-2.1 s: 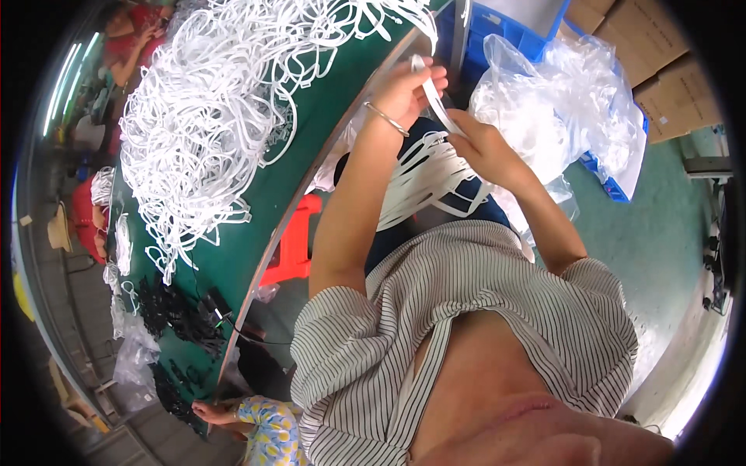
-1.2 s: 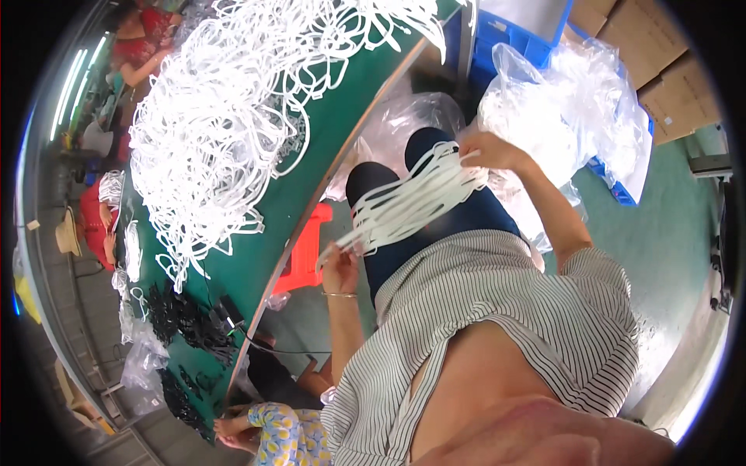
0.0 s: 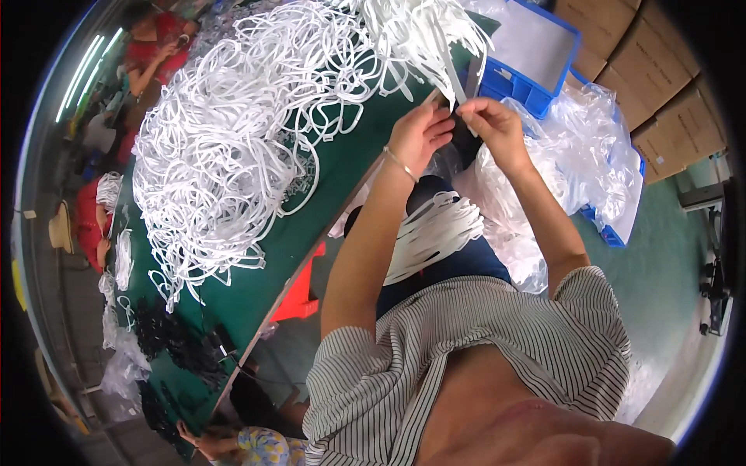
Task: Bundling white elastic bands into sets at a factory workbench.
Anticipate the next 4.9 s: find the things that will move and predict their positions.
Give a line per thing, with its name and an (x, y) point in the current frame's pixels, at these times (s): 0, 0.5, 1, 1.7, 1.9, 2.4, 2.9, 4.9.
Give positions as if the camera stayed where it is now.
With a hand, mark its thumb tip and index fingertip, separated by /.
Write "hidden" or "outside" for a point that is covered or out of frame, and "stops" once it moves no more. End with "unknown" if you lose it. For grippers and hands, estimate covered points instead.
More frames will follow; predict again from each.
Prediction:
white elastic band: (455, 79) (457, 111) (469, 137) (406, 249) (398, 255) hidden hidden hidden
white elastic band: hidden hidden hidden hidden hidden hidden (473, 53) (468, 152)
left hand: (427, 107)/(439, 107) (455, 130)/(462, 122) (458, 113)/(467, 114) (345, 279)/(344, 272) (336, 290)/(337, 285) (338, 289)/(335, 284) (430, 169)/(430, 155) (524, 175)/(513, 172)
right hand: (466, 113)/(462, 110) (487, 150)/(484, 145) (476, 187)/(466, 189) (474, 215)/(475, 219) (462, 188)/(463, 185) (439, 16)/(436, 5) (494, 72)/(477, 60) (424, 60)/(400, 75)

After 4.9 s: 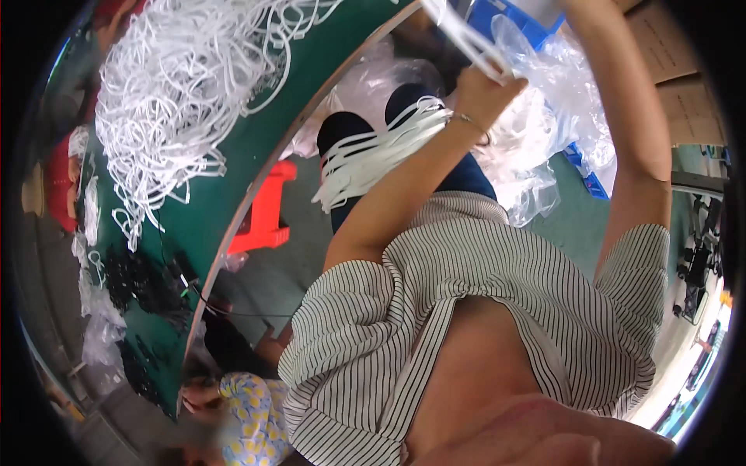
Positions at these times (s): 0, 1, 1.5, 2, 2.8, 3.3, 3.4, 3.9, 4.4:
white elastic band: (464, 37) (395, 166) (410, 165) hidden hidden hidden hidden hidden hidden
left hand: (520, 85)/(508, 81) (458, 137)/(465, 137) (369, 194)/(370, 188) (312, 225)/(311, 221) (367, 152)/(368, 143) (400, 104)/(405, 98) (405, 90)/(411, 84) outside (468, 35)/(468, 29)
right hand: outside (467, 129)/(466, 133) (474, 124)/(473, 119) outside outside outside outside outside outside

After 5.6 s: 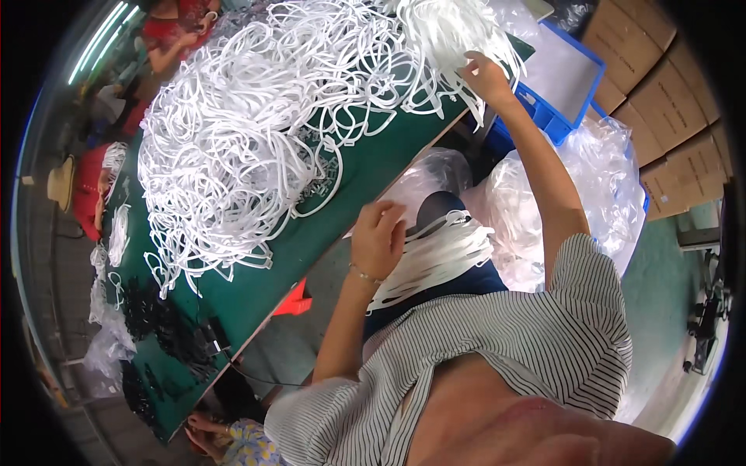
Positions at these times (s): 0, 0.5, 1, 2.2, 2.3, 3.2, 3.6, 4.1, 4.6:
white elastic band: hidden hidden hidden (464, 121) (478, 139) (420, 253) hidden hidden hidden
white elastic band: hidden hidden hidden hidden hidden hidden hidden (463, 42) (512, 108)
left hand: (400, 223)/(403, 208) (413, 110)/(412, 89) (407, 109)/(408, 87) (467, 175)/(471, 167) (470, 192)/(473, 186) (351, 282)/(348, 278) (349, 276)/(346, 269) (403, 244)/(404, 236) (492, 135)/(494, 129)
right hand: (461, 69)/(466, 57) (425, 65)/(417, 57) (412, 59)/(418, 64) (472, 119)/(452, 113) (473, 97)/(455, 89) (490, 216)/(487, 215) (433, 49)/(431, 34) (467, 48)/(465, 37) (520, 122)/(515, 105)

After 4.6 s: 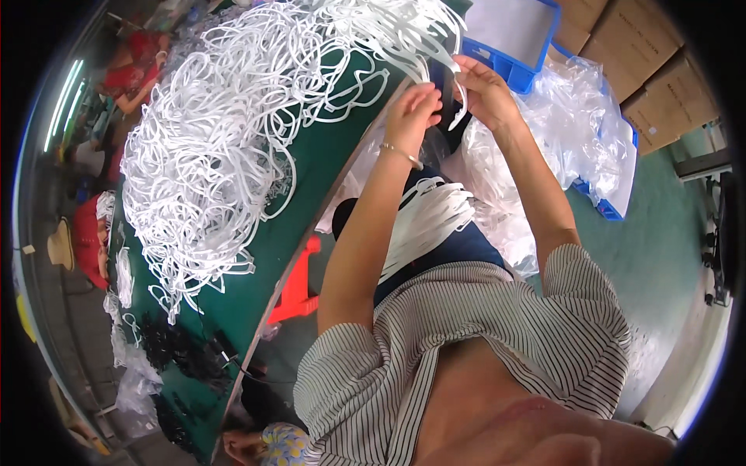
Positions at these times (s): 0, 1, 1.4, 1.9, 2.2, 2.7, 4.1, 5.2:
white elastic band: (450, 64) (404, 162) (404, 170) (398, 225) hidden hidden hidden hidden
white elastic band: hidden hidden hidden hidden hidden (434, 14) (403, 195) hidden
left hand: (433, 95)/(436, 89) (352, 225)/(355, 216) (335, 231)/(339, 222) (338, 268)/(337, 260) (326, 268)/(320, 261) (368, 215)/(370, 209) (339, 260)/(342, 255) (348, 261)/(345, 253)
right hand: (461, 75)/(453, 60) (471, 91)/(460, 83) (484, 104)/(479, 92) (464, 180)/(461, 175) (457, 116)/(457, 106) (437, 24)/(437, 20) (461, 129)/(451, 126) (361, 26)/(364, 21)

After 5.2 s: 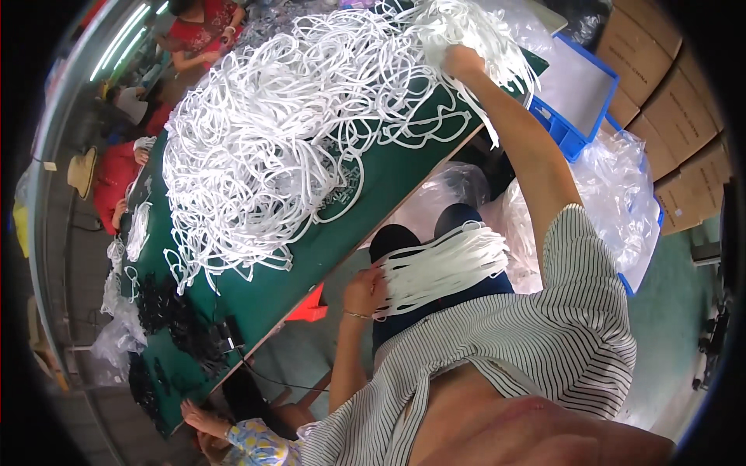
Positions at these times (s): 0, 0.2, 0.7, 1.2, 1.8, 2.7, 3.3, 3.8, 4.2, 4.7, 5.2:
white elastic band: hidden (467, 49) (540, 129) (507, 172) (450, 243) hidden hidden hidden hidden hidden hidden
white elastic band: hidden hidden hidden hidden hidden (482, 62) (514, 145) (530, 184) (545, 208) (433, 273) (418, 275)
left hand: (380, 281)/(380, 272) (386, 271)/(386, 262) (498, 192)/(502, 184) (513, 215)/(513, 216) (382, 287)/(384, 279) (396, 270)/(396, 261) (496, 143)/(500, 141) (495, 121)/(498, 113) (486, 143)/(491, 134) (354, 296)/(356, 289) (344, 302)/(341, 296)
right hand: (447, 59)/(450, 55) (471, 49)/(467, 50) (552, 146)/(537, 139) (524, 162)/(494, 164) (524, 184)/(518, 179) (477, 68)/(483, 59) (537, 176)/(541, 173) (550, 247)/(549, 245) (606, 263)/(603, 259) (501, 248)/(496, 243) (477, 90)/(483, 86)

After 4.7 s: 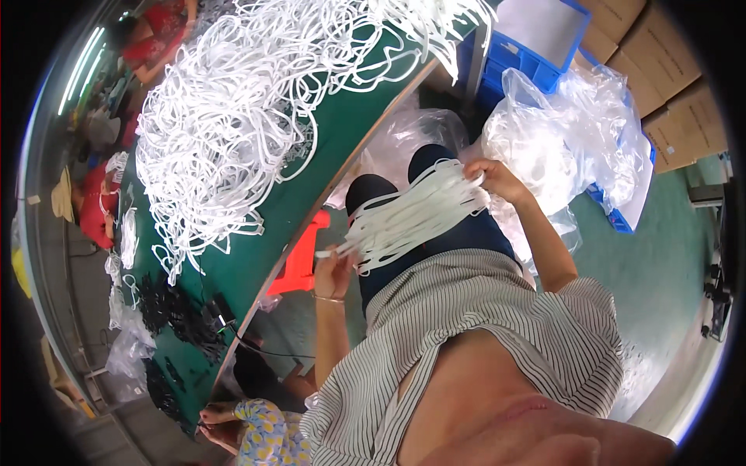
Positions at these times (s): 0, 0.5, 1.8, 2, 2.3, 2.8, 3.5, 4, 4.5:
white elastic band: hidden hidden (486, 58) (487, 77) (473, 74) (457, 42) (411, 217) hidden hidden
left hand: (333, 254)/(334, 247) (328, 264)/(325, 259) (471, 62)/(475, 59) (476, 65)/(470, 53) (483, 93)/(470, 75) (438, 50)/(433, 45) (346, 252)/(347, 248) (341, 241)/(336, 234) (378, 212)/(377, 200)
right hand: (477, 185)/(470, 179) (424, 30)/(432, 26) (525, 88)/(513, 75) (516, 96)/(500, 89) (467, 67)/(456, 72) (492, 59)/(478, 60) (468, 183)/(469, 178) (437, 23)/(444, 26) (436, 27)/(440, 23)

